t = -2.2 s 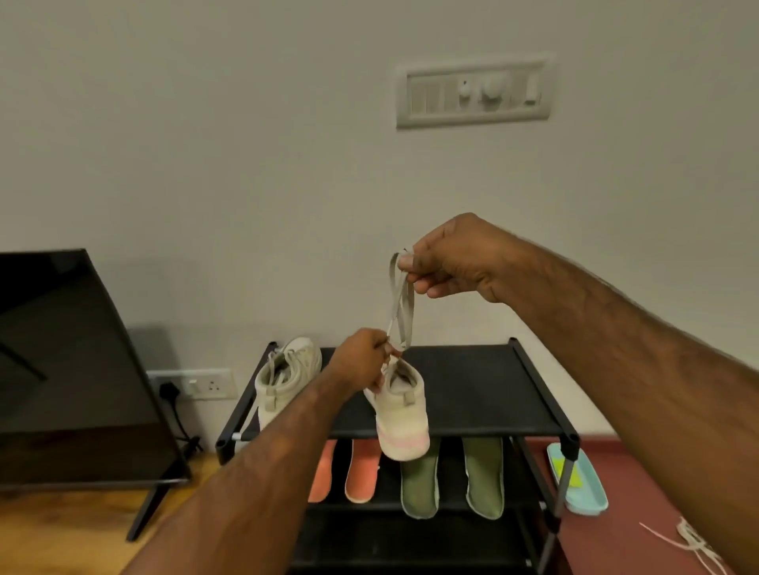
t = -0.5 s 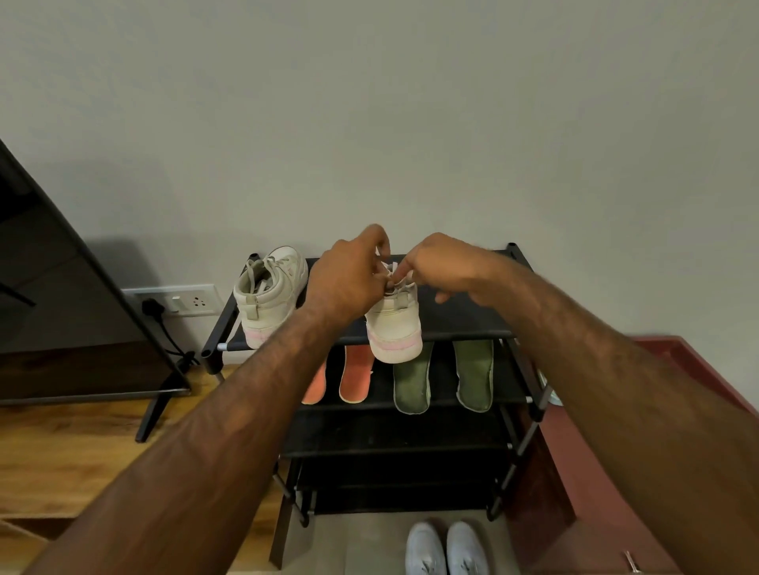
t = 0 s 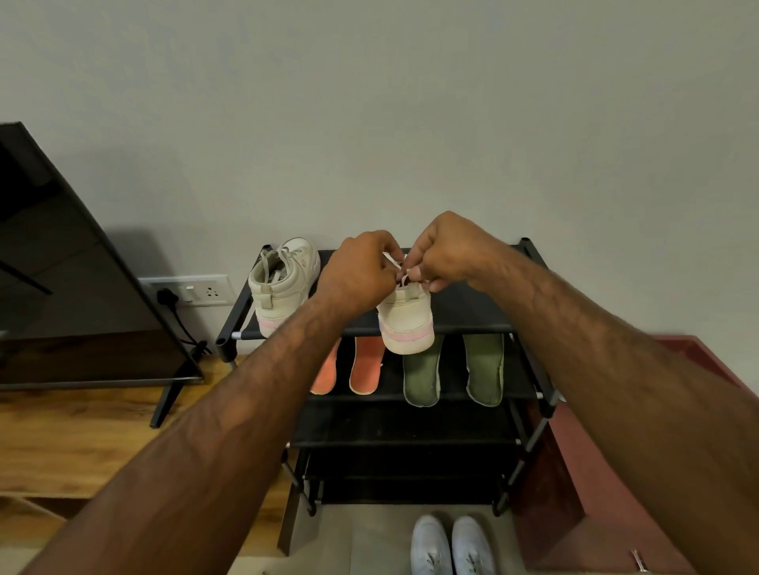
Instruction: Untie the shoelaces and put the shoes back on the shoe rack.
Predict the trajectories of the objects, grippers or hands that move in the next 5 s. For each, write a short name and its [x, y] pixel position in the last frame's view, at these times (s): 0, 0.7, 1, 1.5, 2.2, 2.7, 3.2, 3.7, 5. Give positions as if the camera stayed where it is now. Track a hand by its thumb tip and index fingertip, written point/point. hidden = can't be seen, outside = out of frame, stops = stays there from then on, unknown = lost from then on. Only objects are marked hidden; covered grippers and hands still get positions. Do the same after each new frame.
cream sneaker with pink stripe: [404, 308] [405, 309] [384, 286] [369, 289] [363, 281] stops
white low-top sneaker: [431, 549] [431, 549] [431, 549] [431, 549] [431, 549] [431, 549] [431, 549] [465, 546] [440, 571]
left hand: [390, 271]/[398, 263] [402, 276]/[382, 300] [368, 256]/[363, 276] [357, 265]/[349, 282] [453, 480]/[452, 477] outside outside outside [426, 522]/[402, 472]
right hand: [410, 275]/[406, 271] [416, 278]/[417, 292] [407, 263]/[400, 270] [383, 267]/[381, 274] [462, 465]/[446, 476] outside outside outside [446, 521]/[448, 497]

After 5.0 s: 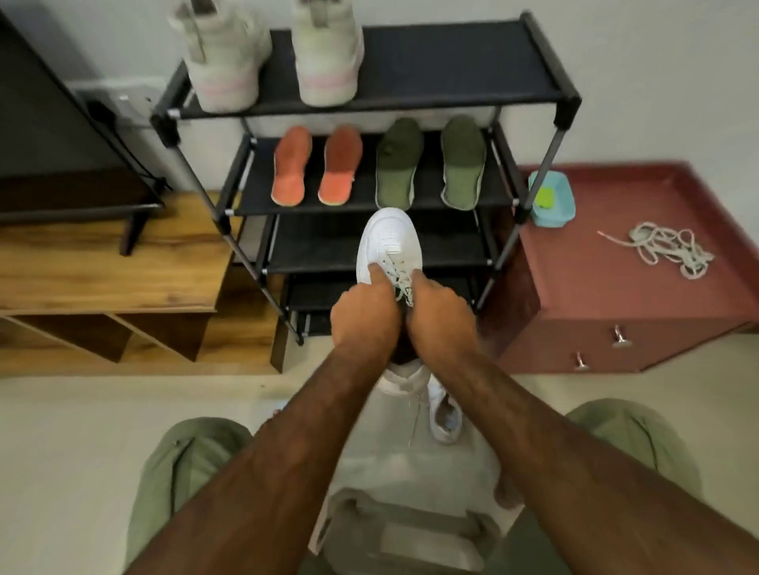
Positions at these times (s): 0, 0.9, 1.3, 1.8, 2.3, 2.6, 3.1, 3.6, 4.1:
white low-top sneaker: [394, 290] [400, 187] [405, 124] outside outside outside outside outside outside
left hand: [391, 297]/[370, 260] [381, 197]/[378, 149] [393, 152]/[388, 79] outside outside outside outside outside outside
right hand: [409, 295]/[414, 281] [401, 161]/[428, 127] [398, 69]/[444, 31] outside outside outside outside outside outside

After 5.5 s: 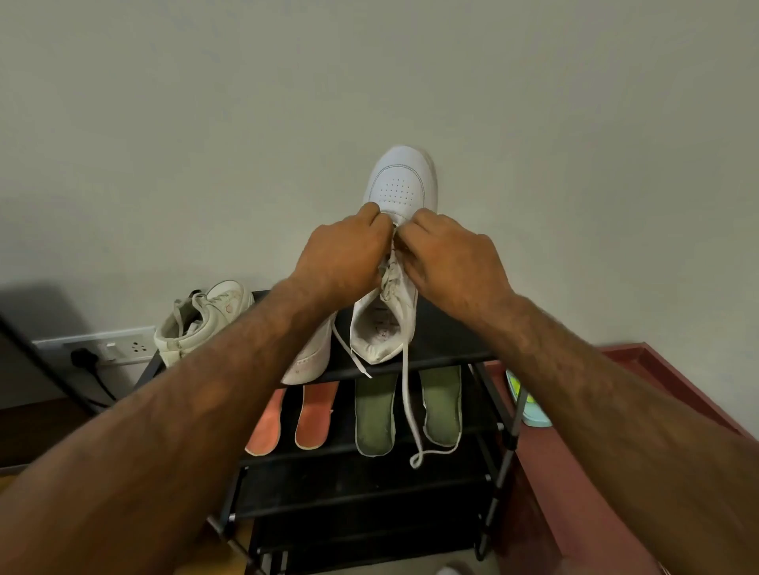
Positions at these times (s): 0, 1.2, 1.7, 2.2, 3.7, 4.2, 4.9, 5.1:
white low-top sneaker: [393, 255] [365, 257] [363, 257] [363, 255] [378, 333] [382, 326] [387, 340] [387, 340]
left hand: [381, 247]/[379, 227] [356, 262]/[363, 257] [348, 254]/[350, 258] [355, 256]/[357, 257] [332, 262]/[349, 265] [362, 267]/[366, 267] [383, 266]/[398, 268] [386, 261]/[394, 269]
right hand: [397, 250]/[405, 237] [384, 247]/[385, 249] [385, 252]/[384, 249] [372, 269]/[375, 269] [420, 274]/[405, 283] [404, 277]/[401, 299] [375, 199]/[371, 211] [364, 123]/[361, 138]

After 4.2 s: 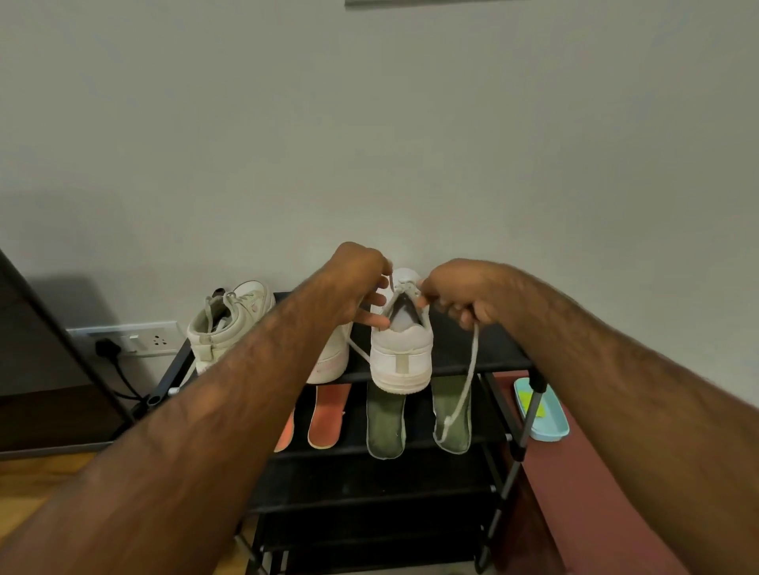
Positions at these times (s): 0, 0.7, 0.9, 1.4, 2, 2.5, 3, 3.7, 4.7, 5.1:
white low-top sneaker: [402, 332] [409, 345] [410, 344] [414, 344] [414, 344] [408, 347] [407, 348] [407, 352] [409, 351] [408, 345]
left hand: [387, 276]/[390, 276] [407, 275]/[421, 278] [408, 270]/[416, 278] [400, 284]/[413, 289] [403, 287]/[408, 288] [400, 280]/[409, 293] [391, 306]/[409, 301] [387, 320]/[413, 324] [397, 316]/[395, 319] [394, 323]/[386, 333]
right hand: [425, 287]/[421, 307] [404, 212]/[401, 223] [402, 143]/[401, 158] outside/[431, 8] [405, 93]/[386, 117] [405, 210]/[396, 223] [401, 322]/[409, 328] [418, 323]/[419, 306] [408, 323]/[414, 303] [429, 326]/[433, 343]

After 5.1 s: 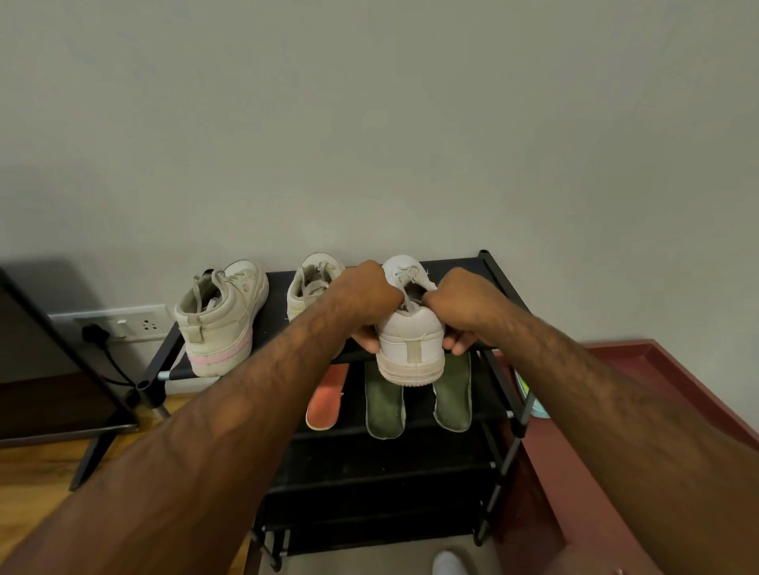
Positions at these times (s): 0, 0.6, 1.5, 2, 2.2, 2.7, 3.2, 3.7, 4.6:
white low-top sneaker: [408, 322] [400, 309] [410, 314] stops
white low-top sneaker: [448, 564] [448, 564] [448, 564] [448, 564] [448, 564] [523, 568] [516, 562] outside [499, 395]
left hand: [393, 301]/[385, 311] [381, 281]/[375, 293] [439, 408]/[438, 405] outside outside outside outside outside [475, 423]/[459, 387]
right hand: [429, 303]/[433, 321] [418, 290]/[420, 308] [465, 408]/[451, 417] outside outside outside outside outside [563, 408]/[531, 362]

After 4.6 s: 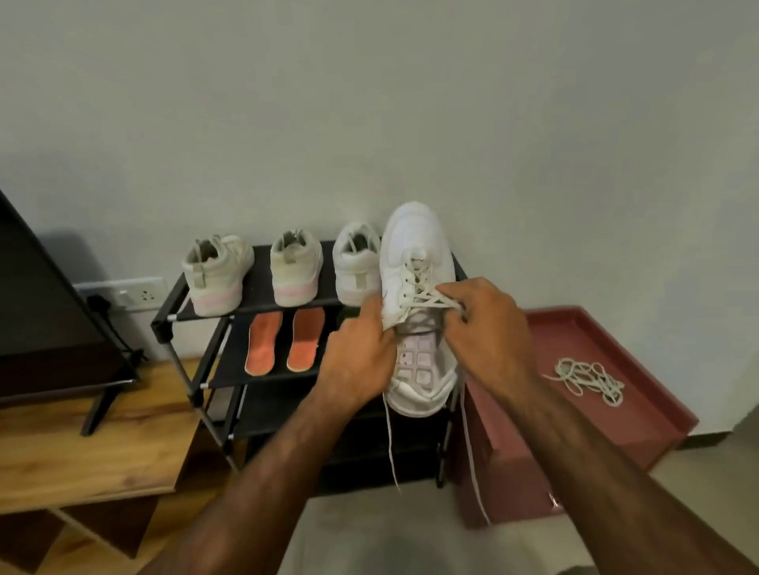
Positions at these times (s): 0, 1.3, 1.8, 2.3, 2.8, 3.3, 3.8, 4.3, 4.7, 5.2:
white low-top sneaker: [417, 308] [423, 211] [407, 211] [415, 215] [416, 215] [418, 216] [418, 215] [417, 216] [425, 216] [426, 218]
left hand: [396, 319]/[390, 302] [414, 237]/[403, 201] [403, 190]/[401, 210] [405, 202]/[406, 210] [413, 198]/[415, 209] [406, 226]/[405, 220] [413, 198]/[408, 204] [411, 203]/[408, 208] [414, 224]/[418, 214] [411, 213]/[417, 212]
right hand: [454, 309]/[437, 284] [429, 216]/[431, 218] [419, 219]/[422, 220] [415, 206]/[411, 193] [432, 194]/[432, 196] [429, 194]/[431, 198] [418, 224]/[426, 212] [420, 227]/[416, 224] [434, 212]/[434, 213] [422, 233]/[430, 225]

